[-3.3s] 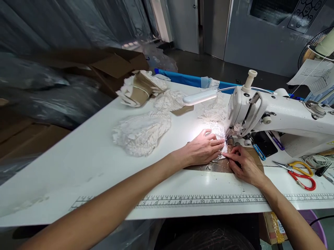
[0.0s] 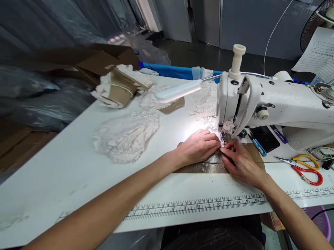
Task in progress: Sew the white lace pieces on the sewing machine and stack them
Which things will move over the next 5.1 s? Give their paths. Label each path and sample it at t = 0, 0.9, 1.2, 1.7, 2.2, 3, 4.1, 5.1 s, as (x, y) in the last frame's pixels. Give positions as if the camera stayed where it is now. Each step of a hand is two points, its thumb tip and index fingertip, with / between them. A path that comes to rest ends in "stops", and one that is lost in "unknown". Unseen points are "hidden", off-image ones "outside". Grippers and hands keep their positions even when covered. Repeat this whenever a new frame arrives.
white lace piece: (213, 130) (212, 131) (211, 127) (211, 125) (209, 124) (208, 125) (211, 142) (212, 131)
blue thread snips: (258, 146) (256, 140) (252, 149) (227, 142) (227, 141) (222, 162) (258, 150) (258, 150)
left hand: (220, 145)/(217, 148) (216, 143)/(217, 148) (218, 142)/(217, 139) (220, 140)/(218, 132) (216, 138)/(218, 129) (215, 143)/(216, 134) (213, 155)/(211, 155) (217, 146)/(216, 148)
right hand: (224, 158)/(217, 154) (255, 140)/(254, 142) (249, 148)/(249, 150) (224, 142)/(229, 143) (220, 139)/(224, 140) (214, 164)/(221, 160) (238, 141)/(233, 142) (229, 155)/(219, 150)

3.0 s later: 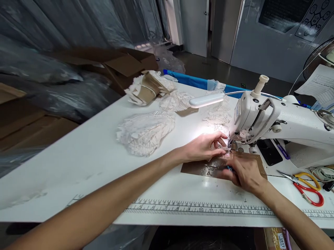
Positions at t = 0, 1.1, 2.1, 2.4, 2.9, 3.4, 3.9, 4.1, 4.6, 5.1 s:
white lace piece: (219, 132) (221, 148) (221, 139) (222, 139) (222, 137) (222, 138) (222, 139) (222, 139) (222, 137) (220, 135)
blue thread snips: (229, 168) (262, 162) stops
left hand: (224, 149)/(226, 141) (222, 160)/(219, 160) (224, 153)/(222, 155) (224, 152)/(221, 156) (225, 153)/(221, 155) (223, 152)/(222, 156) (225, 155)/(223, 157) (225, 154)/(221, 157) (221, 155)/(221, 158) (220, 157)/(221, 157)
right hand: (222, 169)/(227, 167) (244, 151)/(239, 151) (234, 163)/(225, 157) (233, 163)/(225, 157) (234, 163)/(225, 157) (234, 159)/(226, 152) (236, 159)/(228, 151) (235, 160)/(226, 153) (232, 161)/(225, 155) (232, 161)/(227, 151)

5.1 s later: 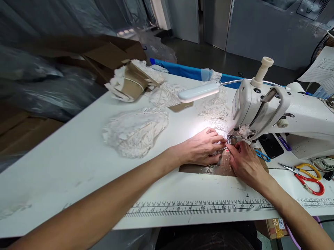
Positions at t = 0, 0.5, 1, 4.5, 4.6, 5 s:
white lace piece: (219, 130) (218, 128) (216, 126) (216, 113) stops
white lace piece: hidden hidden hidden (181, 193) (186, 194) (210, 162)
left hand: (220, 153)/(221, 153) (222, 152)/(223, 148) (221, 146)/(225, 141) (190, 177)/(196, 167) (188, 173)/(196, 165) (200, 138)/(206, 137)
right hand: (232, 156)/(226, 146) (242, 146)/(237, 149) (243, 144)/(243, 150) (179, 184)/(185, 183) (185, 191)/(195, 192) (226, 152)/(227, 157)

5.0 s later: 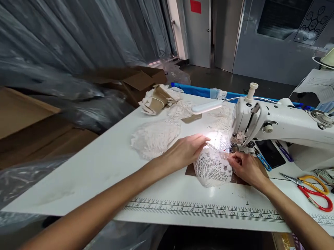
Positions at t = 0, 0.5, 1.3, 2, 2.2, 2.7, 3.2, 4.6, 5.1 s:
white lace piece: (213, 167) (214, 165) (219, 166) (221, 165) (222, 165) (222, 166) (222, 167) (221, 160) (221, 160)
left hand: (205, 144)/(210, 144) (227, 134)/(227, 137) (226, 162)/(228, 158) (226, 163)/(225, 167) (226, 163)/(225, 167) (226, 165)/(228, 167) (226, 165)/(230, 166) (226, 165)/(228, 159) (227, 165)/(226, 161)
right hand: (227, 158)/(229, 164) (235, 151)/(234, 163) (233, 166)/(231, 165) (236, 163)/(228, 157) (234, 165)/(228, 160) (237, 163)/(230, 155) (240, 163)/(231, 156) (236, 173)/(227, 169) (236, 173)/(227, 168)

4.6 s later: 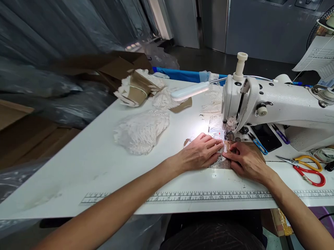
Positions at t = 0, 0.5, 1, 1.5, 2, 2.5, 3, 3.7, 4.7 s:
white lace piece: (216, 149) (215, 148) (216, 144) (216, 141) (216, 139) (216, 134) (217, 134) (215, 132) (216, 127)
left hand: (220, 153)/(223, 147) (221, 153)/(221, 149) (219, 148)/(224, 146) (218, 146)/(224, 143) (218, 146)/(225, 142) (218, 145)/(224, 142) (219, 145)/(224, 143) (220, 143)/(224, 141) (221, 141)/(220, 143)
right hand: (232, 160)/(222, 156) (231, 160)/(222, 156) (231, 158)/(221, 152) (228, 157)/(220, 150) (229, 156)/(221, 150) (229, 156)/(220, 149) (229, 155)/(221, 149) (230, 153)/(221, 146) (238, 141)/(233, 141)

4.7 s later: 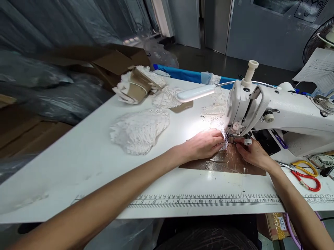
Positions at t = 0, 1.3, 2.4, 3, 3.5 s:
white lace piece: (217, 130) (217, 132) (216, 128) (214, 124) (213, 124)
left hand: (222, 143)/(221, 146) (222, 147)/(221, 147) (220, 147)/(215, 150) (220, 145)/(218, 143) (220, 145)/(219, 143)
right hand: (238, 145)/(234, 144) (233, 152)/(224, 145) (230, 155)/(225, 146) (238, 141)/(234, 148) (239, 140)/(242, 149)

